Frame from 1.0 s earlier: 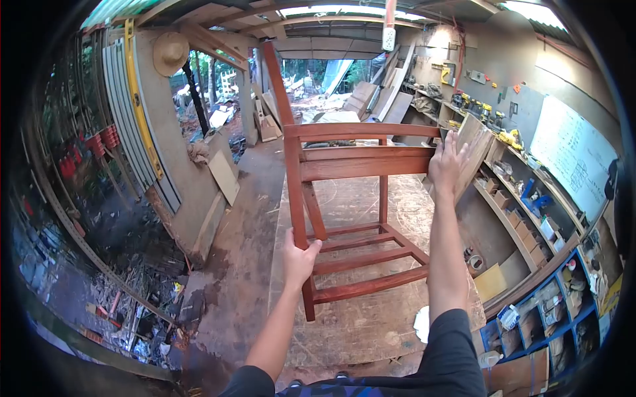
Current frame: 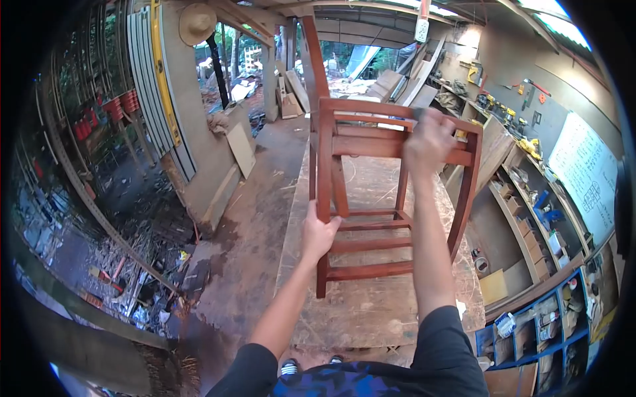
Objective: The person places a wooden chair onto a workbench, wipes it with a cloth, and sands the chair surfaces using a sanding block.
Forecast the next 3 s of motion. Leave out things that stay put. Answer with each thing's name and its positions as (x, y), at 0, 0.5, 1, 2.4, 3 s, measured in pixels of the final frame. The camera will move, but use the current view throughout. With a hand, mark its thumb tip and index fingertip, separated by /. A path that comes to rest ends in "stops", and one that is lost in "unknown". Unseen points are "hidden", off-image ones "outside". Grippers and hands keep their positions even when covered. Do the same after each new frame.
reddish-brown wooden chair: (383, 174) (372, 172) (374, 172) (369, 173) (378, 184)
dark sanding block: (420, 117) (336, 116) (317, 225) (314, 105) (316, 267)
left hand: (337, 217)/(323, 203) (309, 189)/(333, 202) stops
right hand: (416, 126)/(428, 108) (348, 130)/(336, 97) (323, 234)/(313, 211) (317, 115)/(311, 92) (322, 278)/(314, 258)

